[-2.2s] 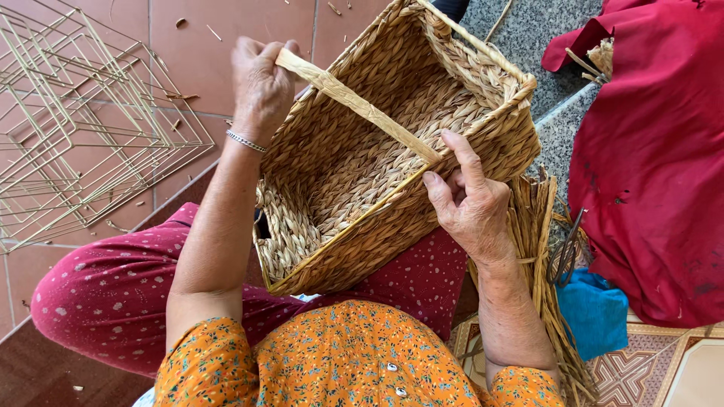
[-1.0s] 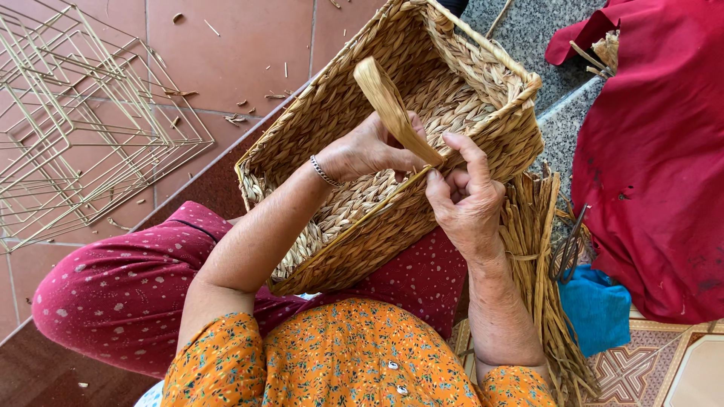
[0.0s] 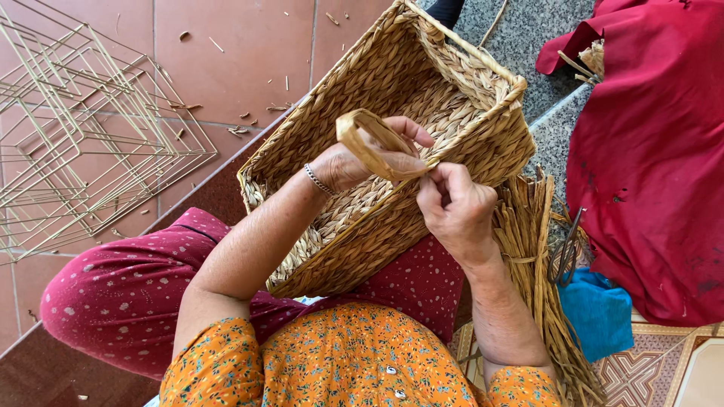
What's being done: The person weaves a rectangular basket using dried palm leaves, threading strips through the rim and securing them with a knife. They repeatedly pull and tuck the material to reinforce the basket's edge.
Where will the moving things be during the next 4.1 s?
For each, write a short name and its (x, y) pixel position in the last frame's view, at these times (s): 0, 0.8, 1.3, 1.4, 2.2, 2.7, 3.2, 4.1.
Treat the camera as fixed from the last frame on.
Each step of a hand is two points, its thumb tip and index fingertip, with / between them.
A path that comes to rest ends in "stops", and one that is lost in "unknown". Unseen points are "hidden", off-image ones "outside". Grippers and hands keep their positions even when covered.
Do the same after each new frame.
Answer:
dried palm leaf strip: (360, 136) (443, 234) (429, 189) (428, 191) (364, 209) (344, 105) (361, 128) (363, 150)
left hand: (418, 167)/(424, 146) (415, 169)/(419, 157) (413, 174)/(423, 147) (407, 176)/(422, 151) (412, 153)/(408, 165) (328, 79)/(330, 72) (322, 101)/(317, 90) (398, 180)/(405, 163)
right hand: (432, 176)/(437, 179) (475, 303)/(475, 298) (427, 205)/(431, 217) (425, 206)/(433, 224) (433, 162)/(437, 135) (420, 177)/(437, 131) (422, 181)/(440, 128) (419, 185)/(438, 133)

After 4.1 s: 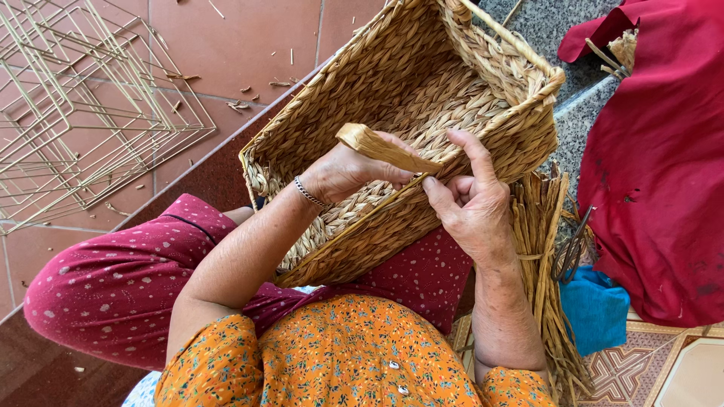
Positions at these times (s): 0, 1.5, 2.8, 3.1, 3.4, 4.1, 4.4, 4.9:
dried palm leaf strip: (371, 142) (385, 129) (433, 243) (429, 233) (440, 226) (425, 232) (400, 202) (347, 97)
left hand: (407, 177)/(415, 159) (415, 173)/(426, 147) (419, 177)/(432, 162) (428, 176)/(432, 154) (411, 177)/(429, 148) (408, 193)/(417, 158) (409, 179)/(412, 168) (343, 77)/(347, 70)
right hand: (429, 184)/(454, 130) (427, 179)/(440, 179) (461, 317)/(464, 316) (438, 249)/(444, 219) (435, 218)/(437, 230) (434, 250)/(433, 258) (440, 170)/(442, 144) (427, 171)/(432, 146)

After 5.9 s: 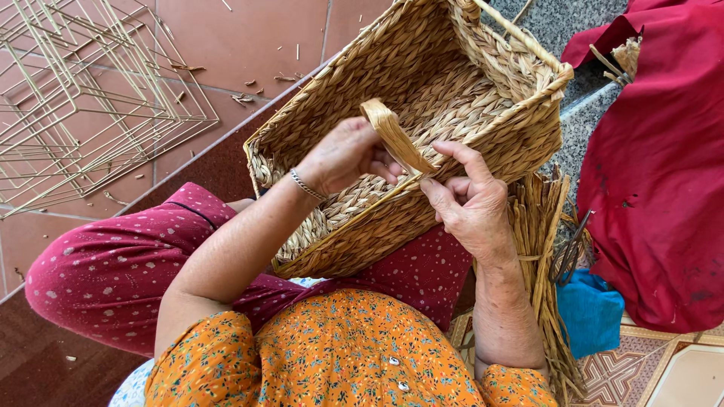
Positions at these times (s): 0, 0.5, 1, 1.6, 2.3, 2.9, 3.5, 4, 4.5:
dried palm leaf strip: (388, 128) (376, 142) (390, 133) (373, 148) (366, 149) (390, 157) (449, 235) (451, 239) (443, 221)
left hand: (386, 127)/(398, 138) (414, 170)/(418, 157) (419, 172)/(420, 157) (423, 173)/(422, 170) (422, 167)/(427, 163) (432, 168)/(428, 171) (426, 183)/(432, 165) (420, 182)/(428, 166) (423, 180)/(427, 162)
right hand: (424, 186)/(436, 147) (423, 187)/(436, 149) (429, 183)/(462, 156) (423, 184)/(437, 180) (428, 179)/(434, 182) (457, 202)/(457, 201) (489, 292)/(495, 295) (484, 300)/(490, 305) (461, 267)/(476, 255)

